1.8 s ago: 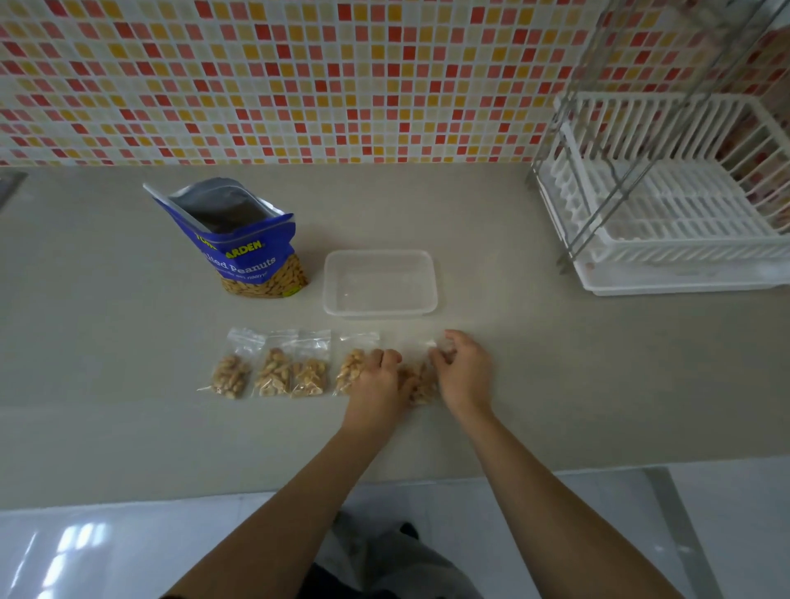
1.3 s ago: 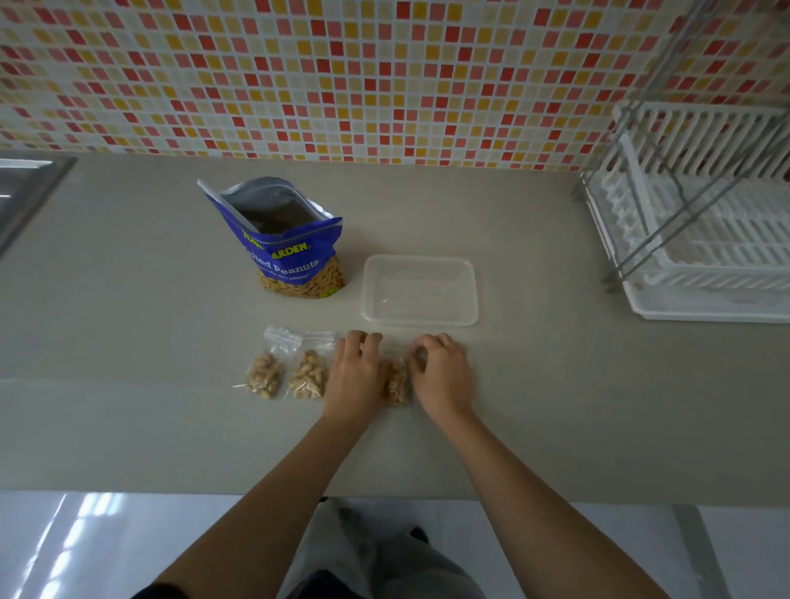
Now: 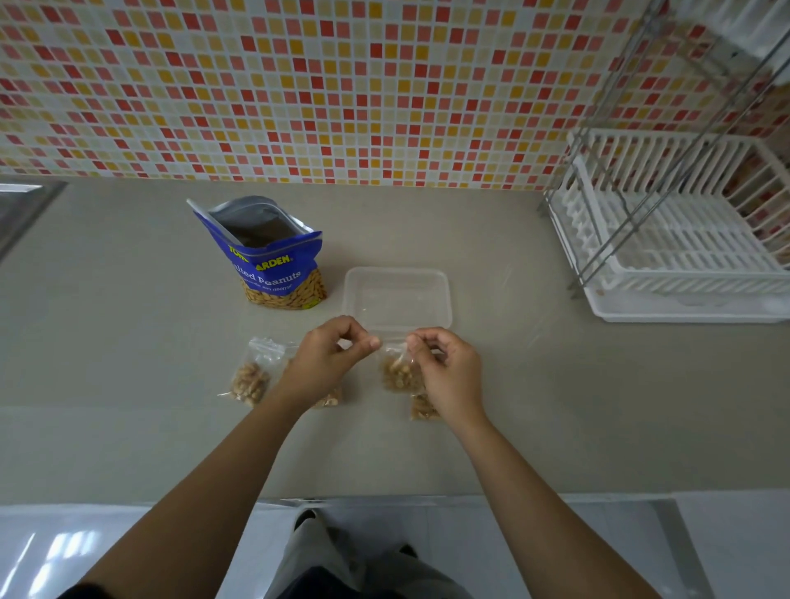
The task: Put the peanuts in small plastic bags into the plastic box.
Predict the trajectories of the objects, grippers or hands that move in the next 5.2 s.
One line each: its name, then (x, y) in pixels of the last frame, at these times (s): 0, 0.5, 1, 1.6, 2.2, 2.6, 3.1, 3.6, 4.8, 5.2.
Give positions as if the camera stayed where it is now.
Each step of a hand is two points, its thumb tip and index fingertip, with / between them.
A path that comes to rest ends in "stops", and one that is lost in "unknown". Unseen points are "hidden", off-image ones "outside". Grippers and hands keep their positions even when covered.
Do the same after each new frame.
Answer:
small clear bag of peanuts: (291, 375) (291, 375) (291, 375) (291, 375) (291, 375) (291, 375) (291, 375) (291, 375) (286, 361) (307, 336)
small clear bag of peanuts: (330, 395) (330, 395) (330, 395) (330, 365) (365, 367) (383, 374) (360, 379) (355, 385) (341, 392) (341, 392)
small clear bag of peanuts: (399, 368) (398, 391) hidden hidden (387, 394) stops
left hand: (379, 346)/(371, 345) (387, 390)/(382, 370) (303, 377)/(305, 371) (320, 349)/(318, 334) (368, 333)/(369, 333) (356, 339)/(352, 338) (363, 391)/(350, 366) (352, 400)/(337, 389) (289, 334)/(291, 327) (304, 312)/(302, 315)
right hand: (411, 336)/(410, 341) (412, 396)/(413, 377) (349, 361)/(360, 349) (348, 346)/(348, 347) (379, 337)/(374, 337) (396, 338)/(392, 342) (388, 350)/(382, 345) (381, 389)/(375, 362) (310, 331)/(302, 325) (320, 311)/(316, 314)

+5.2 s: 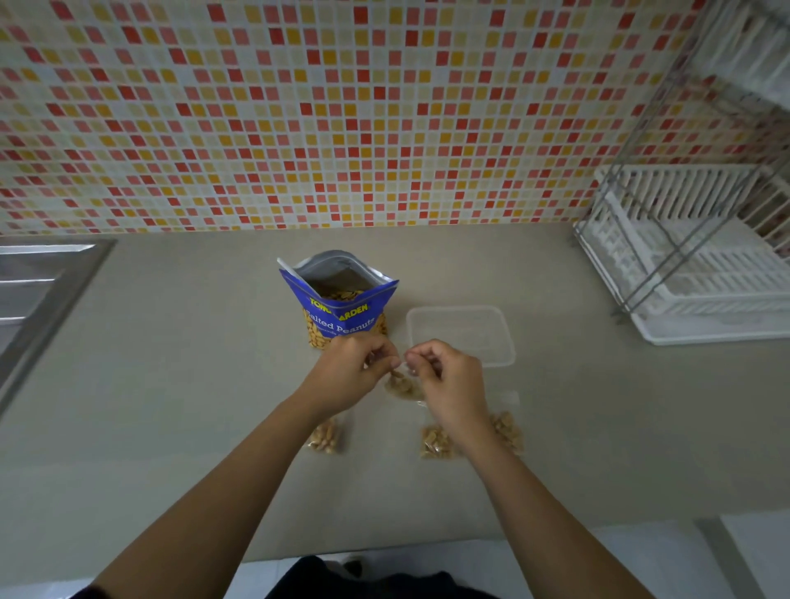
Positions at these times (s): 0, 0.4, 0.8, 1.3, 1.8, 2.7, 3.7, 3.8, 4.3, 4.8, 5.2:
small clear bag of peanuts: (323, 435) (323, 435) (323, 435) (336, 419) (325, 426) (354, 392) (347, 425) (346, 418) stops
small clear bag of peanuts: (402, 383) (418, 389) (393, 419) (393, 440) stops
clear plastic box lid: (460, 335) (460, 335) (460, 335) (460, 335) (460, 335) (460, 335) (460, 335) (460, 335) (455, 333) (482, 320) (555, 317)
left hand: (396, 359)/(393, 362) (391, 364)/(384, 372) (392, 417)/(377, 403) (332, 395)/(328, 384) (312, 401)/(316, 395) (337, 370)/(332, 373) (334, 415)/(310, 396) (345, 395)/(329, 378) (415, 351)/(410, 349) (435, 316)/(428, 306) (417, 342)/(406, 323)
right hand: (410, 357)/(407, 361) (418, 361)/(417, 364) (407, 384)/(404, 382) (380, 393)/(379, 377) (341, 396)/(342, 393) (359, 366)/(357, 367) (371, 381)/(373, 376) (398, 364)/(399, 355) (494, 355)/(502, 347) (525, 326)/(549, 301) (571, 351)/(608, 333)

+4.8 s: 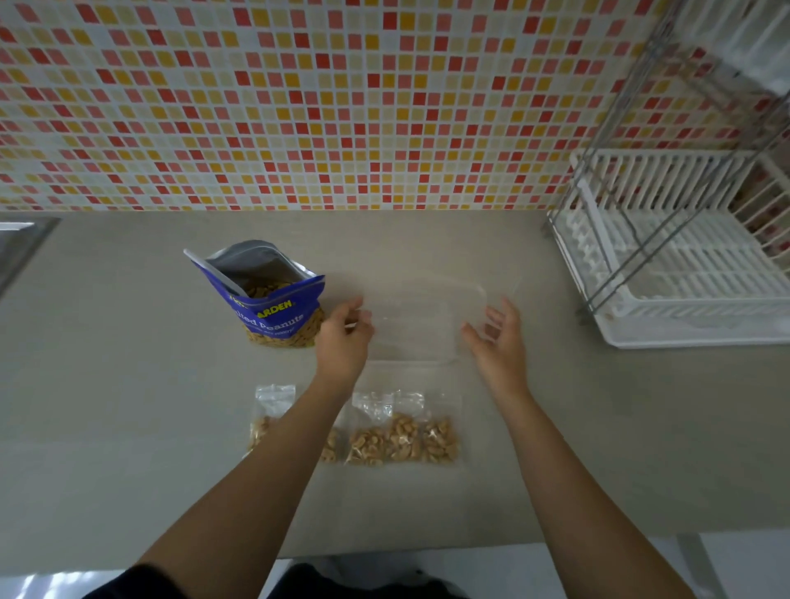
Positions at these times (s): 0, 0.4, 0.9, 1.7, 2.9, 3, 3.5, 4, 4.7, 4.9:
small clear bag of peanuts: (267, 417) (267, 417) (267, 417) (267, 417) (267, 417) (267, 417) (267, 417) (267, 417) (310, 443) (339, 448)
small clear bag of peanuts: (331, 442) (331, 442) (331, 442) (331, 442) (331, 442) (331, 442) (331, 442) (331, 442) (347, 434) (376, 439)
small clear bag of peanuts: (367, 437) (367, 437) (367, 437) (389, 427) (389, 332) (386, 322) (395, 345) (374, 346) stops
small clear bag of peanuts: (404, 431) (404, 431) (404, 431) (404, 431) (399, 340) (393, 333) (407, 348) (394, 342) stops
small clear bag of peanuts: (441, 433) (441, 433) (441, 433) (450, 419) (444, 333) (437, 323) (420, 343) stops
clear plastic box lid: (428, 317) (510, 315) (509, 349) (512, 358) stops
left hand: (369, 314)/(366, 302) (354, 340)/(347, 318) (362, 365)/(363, 345) (391, 437)/(376, 410) (385, 328)/(387, 326) (382, 316)/(382, 315) (378, 326)/(367, 319) (333, 371)/(341, 357) (306, 462)/(302, 424) (345, 464)/(341, 424)
right hand: (468, 327)/(498, 300) (519, 355)/(561, 336) (506, 379)/(545, 368) (427, 430)/(437, 416) (448, 352)/(445, 314) (442, 340)/(439, 306) (424, 355)/(426, 337) (380, 378)/(374, 362) (342, 457)/(339, 424) (373, 462)/(369, 425)

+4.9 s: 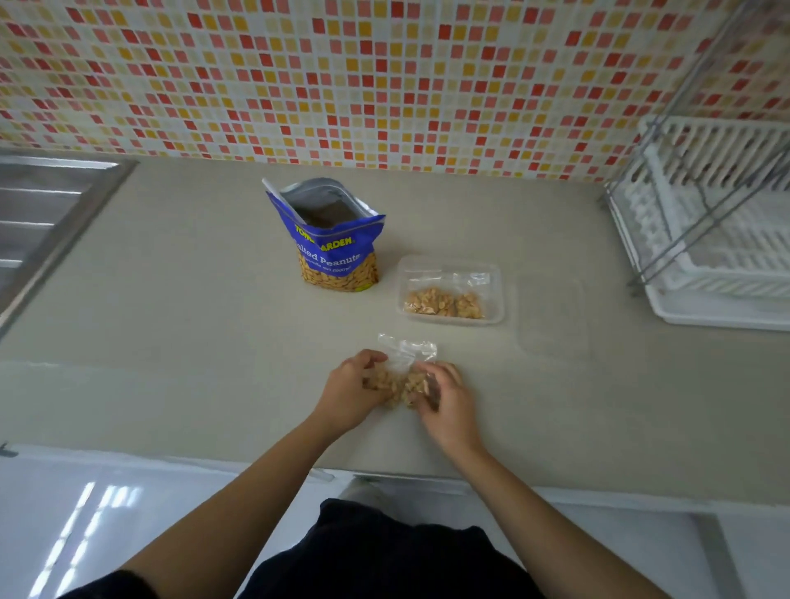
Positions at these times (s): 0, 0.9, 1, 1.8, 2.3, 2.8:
small clear bag of peanuts: (386, 377) (439, 290) (444, 291) (439, 300) stops
small clear bag of peanuts: (417, 379) (462, 291) (466, 291) (474, 304) stops
clear plastic box lid: (553, 316) (553, 316) (553, 316) (563, 295) (481, 272) (450, 297)
left hand: (389, 394)/(387, 360) (434, 300)/(429, 297) (432, 302)/(428, 293) (400, 305)/(398, 297) (430, 262)/(421, 247) (400, 293)/(398, 278)
right hand: (414, 397)/(413, 364) (466, 309)/(468, 299) (466, 304)/(468, 292) (552, 320)/(579, 299) (532, 261)/(539, 253) (492, 290)/(503, 282)

